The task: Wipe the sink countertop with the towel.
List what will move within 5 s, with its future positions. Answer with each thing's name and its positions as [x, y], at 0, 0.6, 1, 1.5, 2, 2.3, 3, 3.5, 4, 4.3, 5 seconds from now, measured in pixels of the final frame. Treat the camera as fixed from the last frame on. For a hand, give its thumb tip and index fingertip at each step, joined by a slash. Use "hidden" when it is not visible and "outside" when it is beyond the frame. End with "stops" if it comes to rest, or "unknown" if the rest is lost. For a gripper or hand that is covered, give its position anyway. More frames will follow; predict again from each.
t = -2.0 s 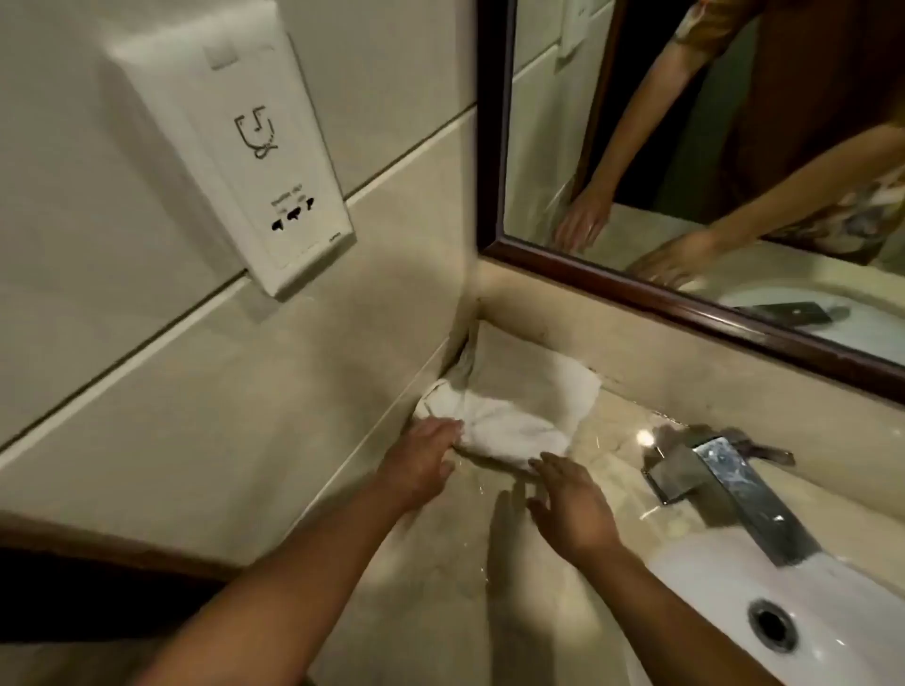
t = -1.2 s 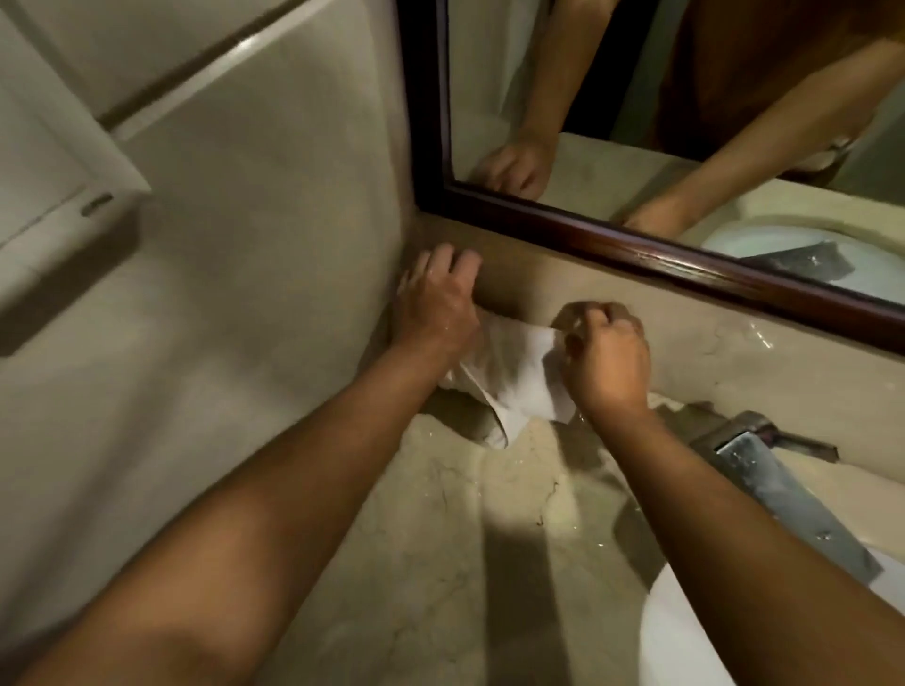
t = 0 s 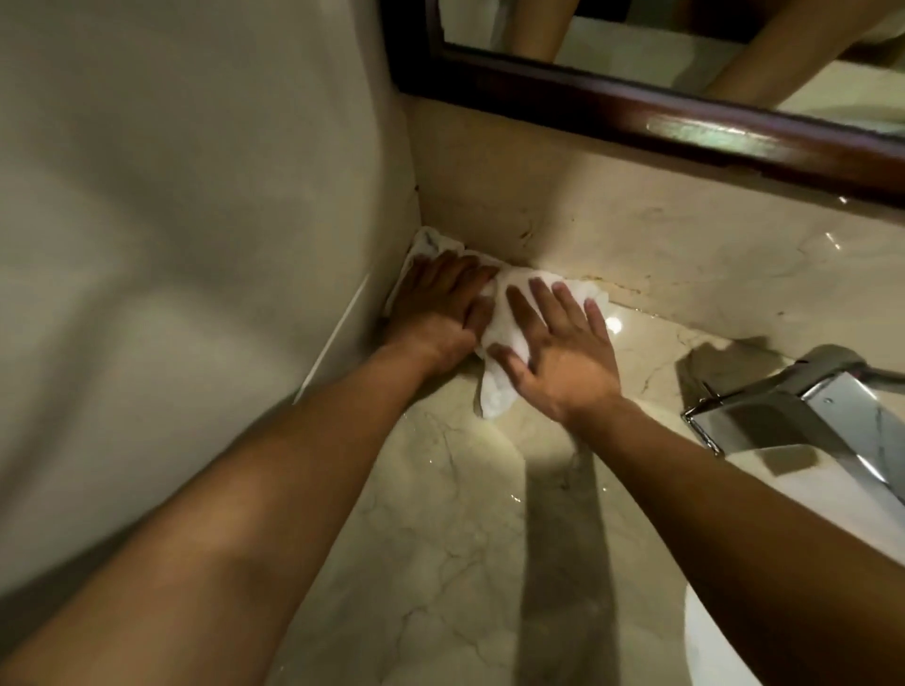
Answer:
white towel: [501, 304] [499, 315] [483, 380] [473, 436] [466, 475] [475, 395] [555, 383] [587, 421] [583, 467] [576, 559] [546, 647]
left hand: [485, 302]/[485, 271] [480, 316]/[475, 284] [463, 375]/[457, 342] [452, 437]/[449, 394] [445, 482]/[441, 434] [455, 385]/[449, 347] [534, 378]/[525, 337] [567, 420]/[563, 375] [566, 473]/[563, 419] [547, 551]/[540, 488] [523, 647]/[510, 558]
right hand: [497, 346]/[513, 292] [496, 342]/[516, 296] [483, 409]/[501, 352] [479, 473]/[496, 415] [472, 519]/[489, 458] [478, 416]/[492, 357] [558, 417]/[569, 354] [594, 456]/[608, 396] [597, 507]/[609, 437] [583, 610]/[588, 521] outside/[567, 597]

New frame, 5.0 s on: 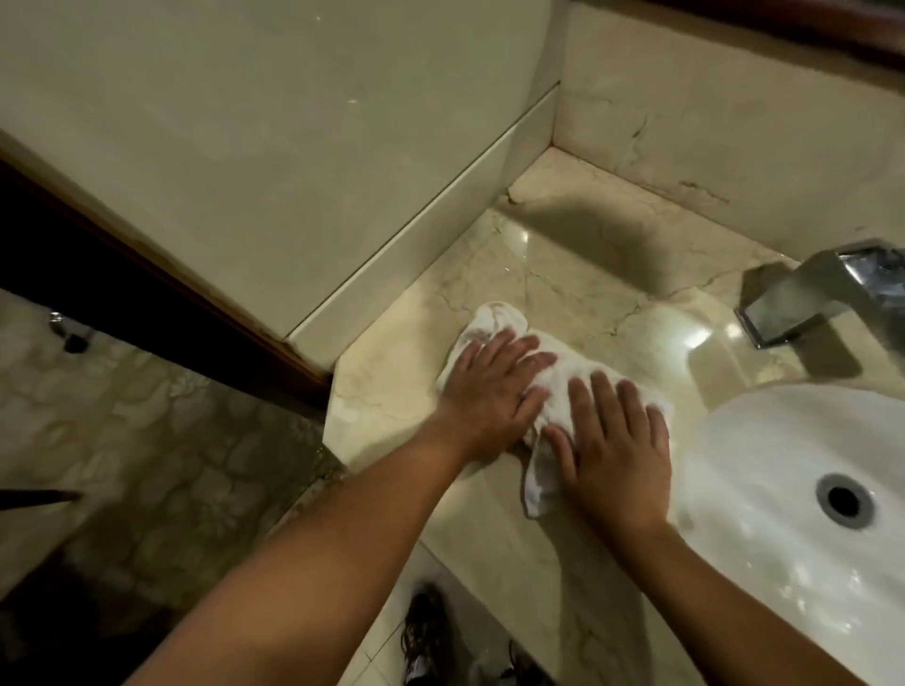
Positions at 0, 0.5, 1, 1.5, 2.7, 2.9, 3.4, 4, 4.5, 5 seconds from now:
white towel: [556, 389] [513, 374] [460, 351] [437, 372] [553, 365] [548, 418] [545, 460] [619, 598] [652, 657] [619, 650]
left hand: [538, 389]/[544, 351] [496, 370]/[504, 334] [441, 354]/[452, 321] [420, 376]/[426, 341] [538, 361]/[539, 321] [527, 426]/[535, 382] [525, 460]/[539, 420] [602, 601]/[614, 539] [631, 659]/[646, 587] [599, 663]/[601, 588]
right hand: [554, 430]/[580, 391] [512, 406]/[536, 369] [458, 383]/[481, 345] [437, 413]/[460, 367] [555, 399]/[577, 340] [548, 469]/[578, 420] [536, 502]/[585, 465] [628, 651]/[668, 599] outside/[703, 658] outside/[675, 654]

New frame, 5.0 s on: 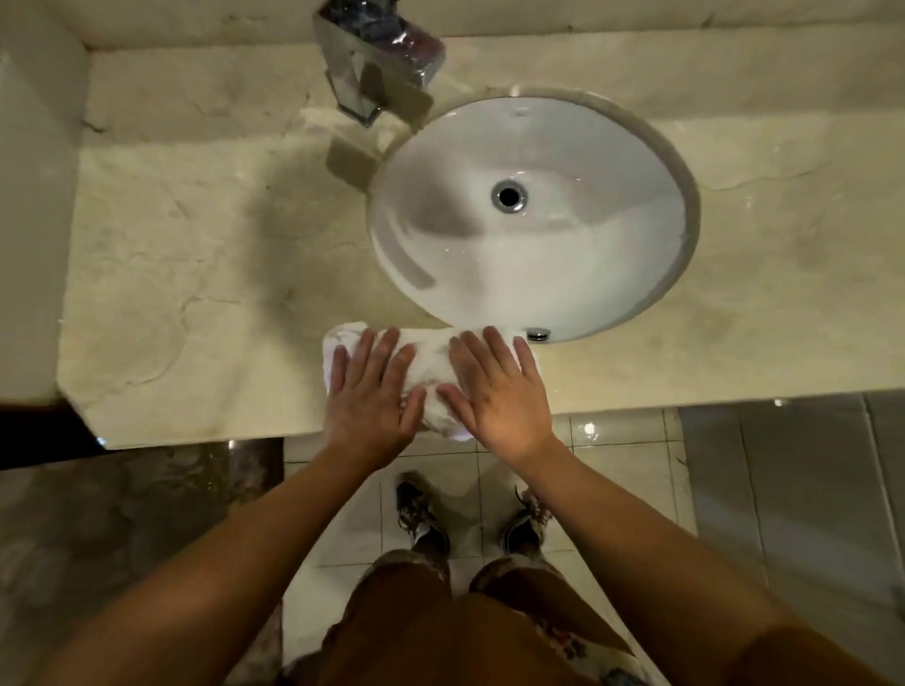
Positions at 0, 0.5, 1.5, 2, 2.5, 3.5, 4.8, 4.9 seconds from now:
white towel: [430, 375] [507, 366] [723, 353] [720, 344] [732, 337] [844, 271] outside outside
left hand: [420, 390]/[405, 353] [491, 387]/[476, 351] [716, 368]/[694, 331] [713, 356]/[693, 321] [726, 347]/[704, 312] [846, 276]/[811, 249] outside outside
right hand: [447, 385]/[463, 350] [525, 377]/[530, 338] [752, 357]/[743, 327] [748, 348]/[743, 320] [758, 339]/[755, 308] [875, 272]/[863, 253] outside outside

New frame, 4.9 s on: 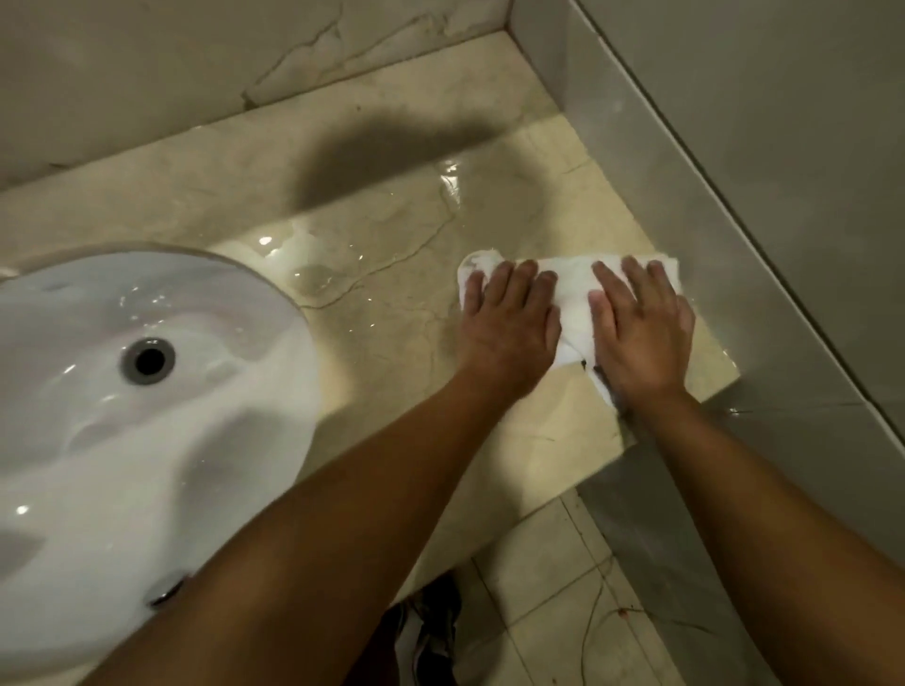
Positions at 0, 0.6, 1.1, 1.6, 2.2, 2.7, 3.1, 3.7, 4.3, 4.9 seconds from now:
white towel: [573, 308] [444, 267] [411, 277] [526, 303] [519, 221] [477, 143] [436, 138] [362, 153] [257, 220] [191, 213]
left hand: [546, 317]/[536, 289] [420, 266]/[416, 239] [385, 276]/[376, 258] [507, 308]/[487, 288] [498, 221]/[481, 209] [486, 164]/[438, 137] [453, 150]/[408, 134] [382, 175]/[351, 146] [231, 167]/[227, 138] [126, 189]/[120, 169]
right hand: [600, 299]/[601, 273] [458, 261]/[476, 229] [424, 269]/[435, 242] [542, 297]/[546, 263] [536, 204]/[529, 185] [495, 132]/[525, 93] [424, 88]/[459, 37] [384, 133]/[394, 122] [256, 193]/[260, 163] [218, 220]/[183, 175]

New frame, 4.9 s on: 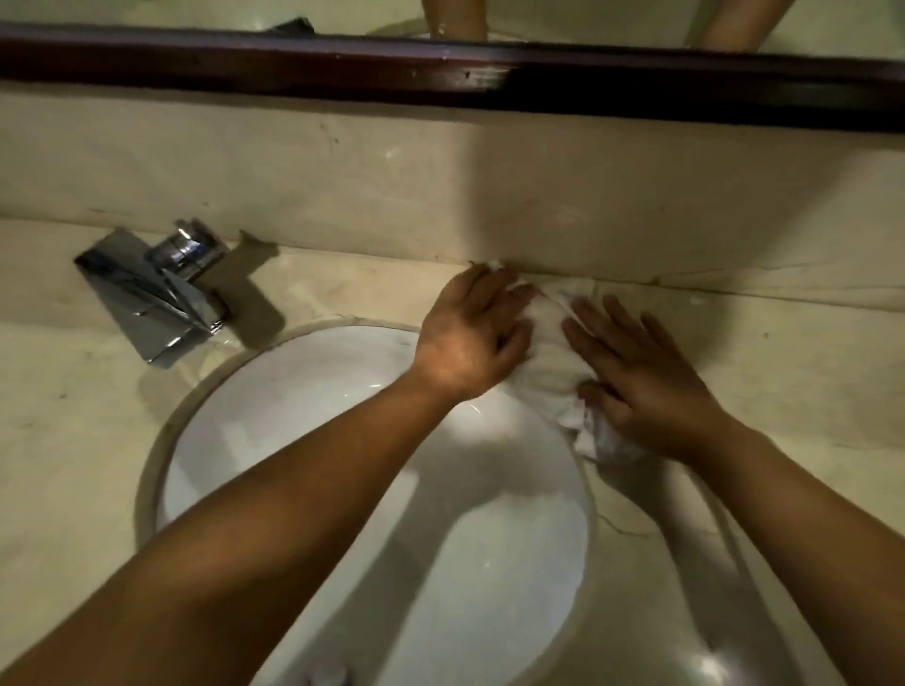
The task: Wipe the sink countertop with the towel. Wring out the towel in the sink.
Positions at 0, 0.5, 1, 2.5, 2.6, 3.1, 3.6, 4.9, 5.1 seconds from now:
white towel: [552, 356] [496, 326] [321, 295] [135, 514] hidden hidden hidden hidden hidden
left hand: [517, 314]/[518, 288] [467, 284]/[465, 269] [294, 276]/[282, 256] unknown
right hand: [576, 383]/[564, 319] [502, 319]/[536, 291] [321, 282]/[341, 267] [201, 328]/[336, 218] [52, 436]/outside unknown

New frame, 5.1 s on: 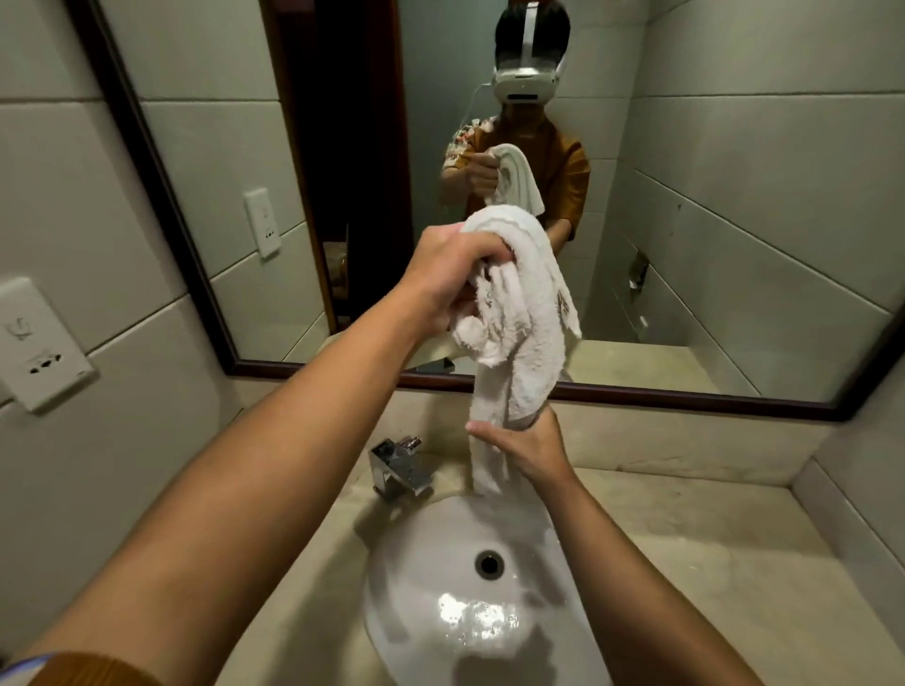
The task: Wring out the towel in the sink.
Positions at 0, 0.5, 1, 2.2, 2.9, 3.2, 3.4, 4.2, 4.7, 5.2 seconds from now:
white towel: [516, 322] [477, 428] [468, 396] [460, 367] [452, 372] [462, 383] [457, 413] [522, 470] [503, 469] [486, 458]
left hand: [503, 263]/[509, 255] [480, 415]/[478, 344] [456, 346]/[450, 332] [470, 307]/[451, 251] [404, 315]/[355, 307] [426, 321]/[380, 310] [435, 367]/[414, 343] [484, 419]/[459, 392] [477, 525]/[490, 492] [475, 513]/[468, 477]
right hand: [465, 429]/[502, 388] [460, 349]/[468, 354] [514, 355]/[506, 340] [522, 373]/[516, 390] [488, 389]/[513, 365] [461, 445]/[475, 410] [495, 459]/[490, 422] [559, 481]/[530, 463] [528, 426]/[539, 438] [523, 407]/[526, 411]

